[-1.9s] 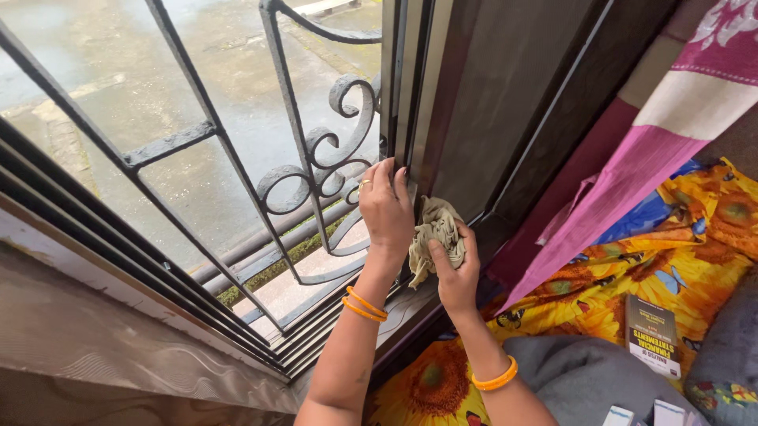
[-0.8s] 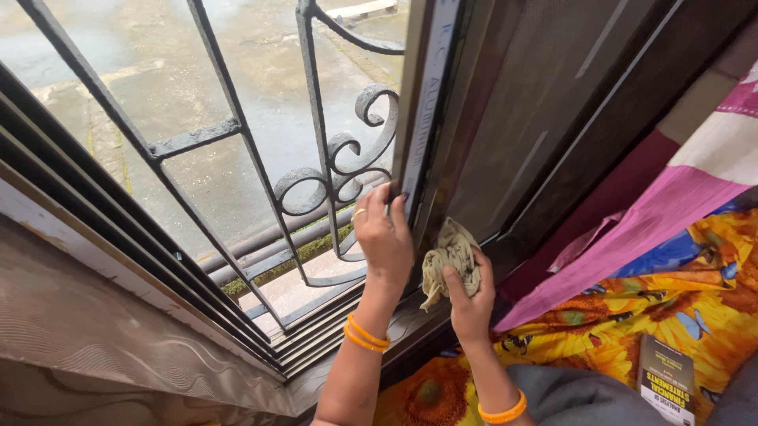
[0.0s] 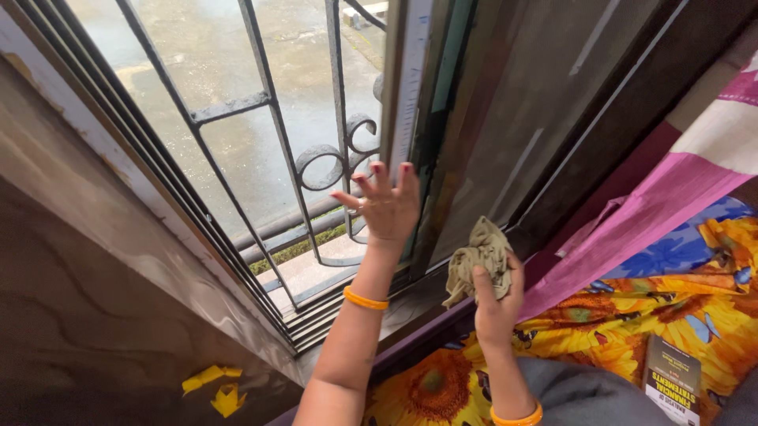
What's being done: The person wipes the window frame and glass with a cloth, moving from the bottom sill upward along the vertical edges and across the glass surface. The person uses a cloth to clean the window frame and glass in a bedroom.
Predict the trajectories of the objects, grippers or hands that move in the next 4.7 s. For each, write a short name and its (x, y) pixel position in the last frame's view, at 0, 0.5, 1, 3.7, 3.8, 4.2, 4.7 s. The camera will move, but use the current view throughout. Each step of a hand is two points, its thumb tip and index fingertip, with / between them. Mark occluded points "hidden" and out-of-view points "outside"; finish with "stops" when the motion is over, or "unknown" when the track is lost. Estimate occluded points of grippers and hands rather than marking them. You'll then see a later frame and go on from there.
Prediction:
beige cleaning cloth: (480, 260) (416, 112) (355, 73) hidden outside (369, 261) outside
sliding window pane with R.C. Aluminium label: (424, 118) (338, 168) (348, 201) (425, 218) stops
left hand: (413, 171)/(404, 163) (331, 205)/(298, 187) (326, 265)/(289, 217) (378, 276)/(338, 244) (374, 278)/(336, 246) (353, 297)/(313, 258) (348, 292)/(315, 246)
right hand: (481, 268)/(497, 251) (411, 155)/(448, 110) (337, 124)/(341, 94) unknown

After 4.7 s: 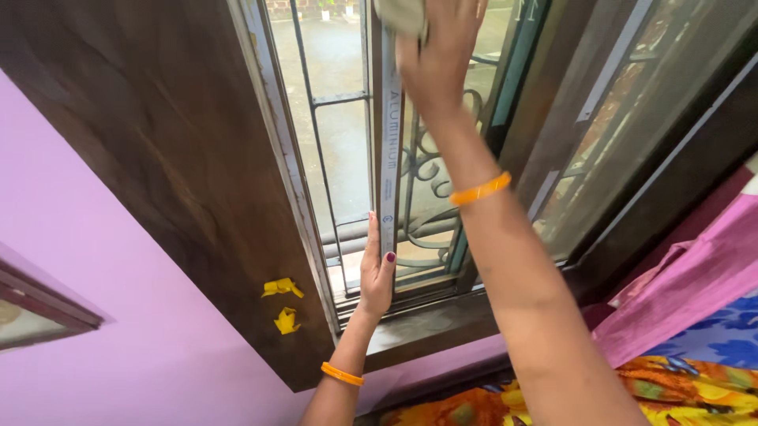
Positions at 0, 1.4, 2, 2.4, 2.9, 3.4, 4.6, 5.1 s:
beige cleaning cloth: (403, 14) outside outside outside outside (441, 56) (467, 204) (450, 203)
left hand: (391, 251)/(373, 215) (409, 180)/(393, 149) (402, 186)/(395, 153) (403, 187)/(398, 154) (399, 192)/(397, 158) (399, 194)/(396, 160) (392, 255)/(375, 225) (389, 265)/(375, 221)
right hand: (407, 22)/outside outside outside outside (452, 45)/outside (430, 89)/(435, 37) (467, 223)/(465, 205) (458, 227)/(453, 189)

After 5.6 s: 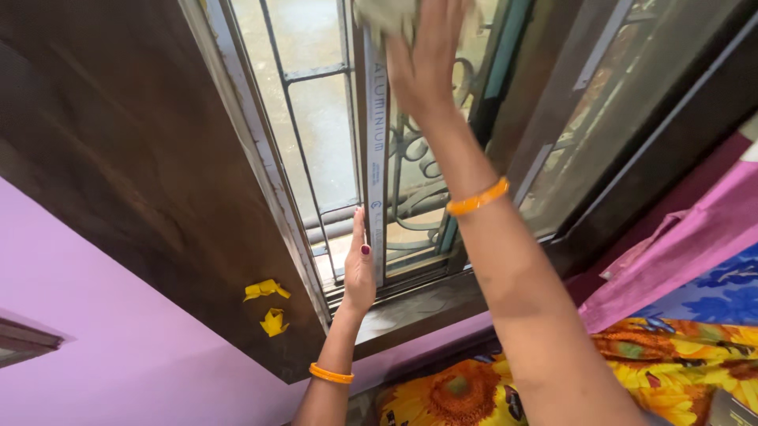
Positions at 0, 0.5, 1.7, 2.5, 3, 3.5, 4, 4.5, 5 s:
beige cleaning cloth: (397, 14) (392, 239) (459, 270) (463, 268) (463, 266) (461, 271) (462, 275) (458, 272) (456, 273)
sliding window pane with R.C. Aluminium label: (417, 142) (417, 142) (502, 111) (507, 125) stops
left hand: (365, 245)/(358, 210) (360, 249)/(355, 208) (481, 227)/(450, 192) (465, 143)/(464, 133) (469, 146)/(468, 136) (466, 153)/(464, 141) (461, 163)/(449, 149) (474, 118)/(472, 106) (472, 127)/(470, 118)
right hand: (394, 25)/outside (382, 254)/(381, 244) (454, 276)/(461, 264) (458, 276)/(466, 265) (458, 275)/(466, 265) (457, 281)/(463, 269) (459, 284)/(465, 272) (454, 281)/(460, 270) (452, 284)/(460, 271)

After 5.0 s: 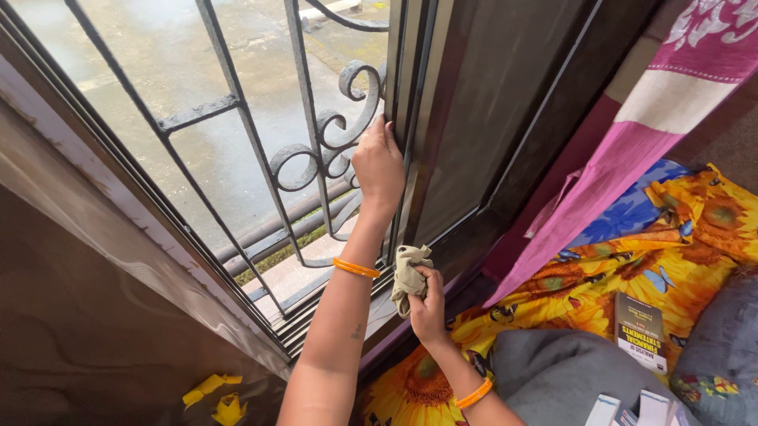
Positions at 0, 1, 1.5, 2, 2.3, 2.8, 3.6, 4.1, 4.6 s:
beige cleaning cloth: (410, 275) (415, 277) (417, 277) (420, 274) (418, 271) (339, 76) (323, 156) outside outside
sliding glass window pane with black latch: (393, 106) (390, 108) (391, 112) (385, 114) (373, 120) (315, 145) (317, 131) stops
left hand: (387, 123)/(381, 113) (382, 144)/(369, 128) (381, 176)/(386, 146) (378, 184)/(378, 151) (360, 195)/(352, 163) (295, 226)/(263, 207) (285, 210)/(268, 177) (278, 212)/(259, 179) (284, 217)/(264, 186)
right hand: (409, 287)/(413, 272) (416, 288)/(418, 273) (417, 289)/(419, 273) (420, 285)/(422, 269) (417, 279)/(418, 263) (364, 112)/(356, 63) (322, 195)/(308, 179) outside outside

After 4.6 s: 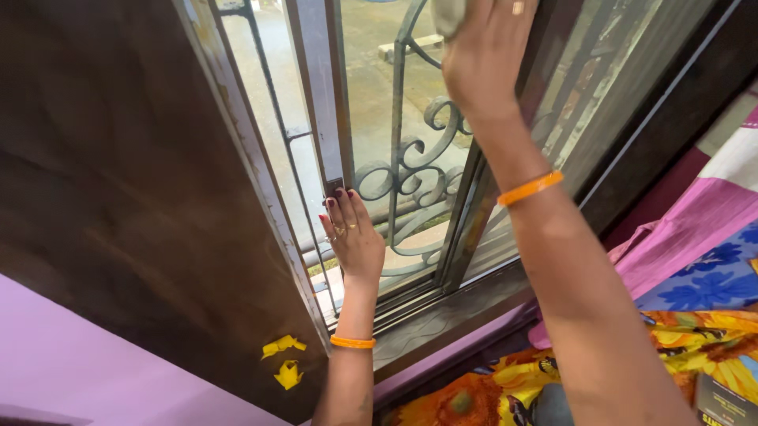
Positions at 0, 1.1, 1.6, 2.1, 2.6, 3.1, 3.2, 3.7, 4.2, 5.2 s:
beige cleaning cloth: (448, 17) (430, 247) (388, 308) (401, 170) (385, 265) (385, 303) (400, 295) (368, 200) (387, 296) (406, 261)
left hand: (360, 222)/(351, 194) (368, 271)/(354, 242) (366, 288)/(361, 248) (362, 300)/(343, 266) (363, 309)/(353, 276) (362, 314)/(347, 281) (362, 314)/(348, 283) (363, 308)/(359, 293) (367, 307)/(354, 278) (386, 293)/(354, 262)
right hand: (473, 28)/outside (429, 264)/(432, 253) (349, 334)/(354, 307) (398, 192)/(398, 161) (383, 282)/(376, 265) (400, 307)/(379, 303) (411, 296)/(385, 289) (349, 225)/(360, 191) (384, 317)/(376, 301) (410, 270)/(401, 252)

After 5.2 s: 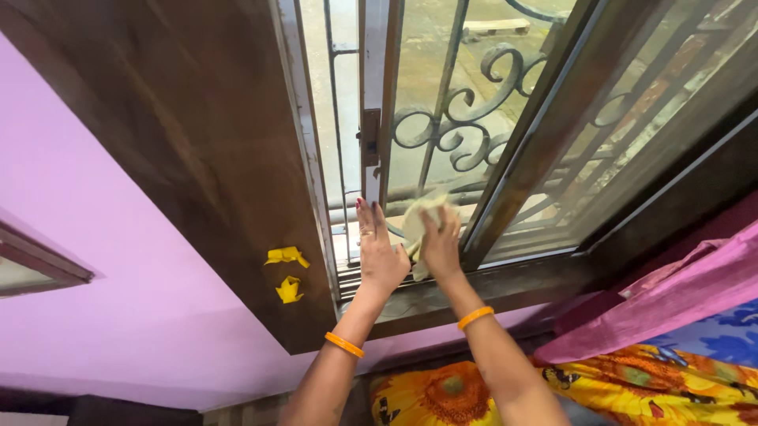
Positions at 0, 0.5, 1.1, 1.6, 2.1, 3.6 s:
beige cleaning cloth: (426, 222) (393, 68) (374, 88) (378, 167) (408, 262) (530, 56)
left hand: (397, 245)/(372, 203) (396, 248)/(370, 206) (390, 252)/(367, 210) (390, 271)/(368, 233) (381, 289)/(365, 261) (520, 107)/(481, 33)
right hand: (428, 234)/(424, 212) (418, 81)/(388, 41) (328, 6)/outside (361, 184)/(363, 159) (390, 278)/(381, 264) (533, 91)/(562, 42)

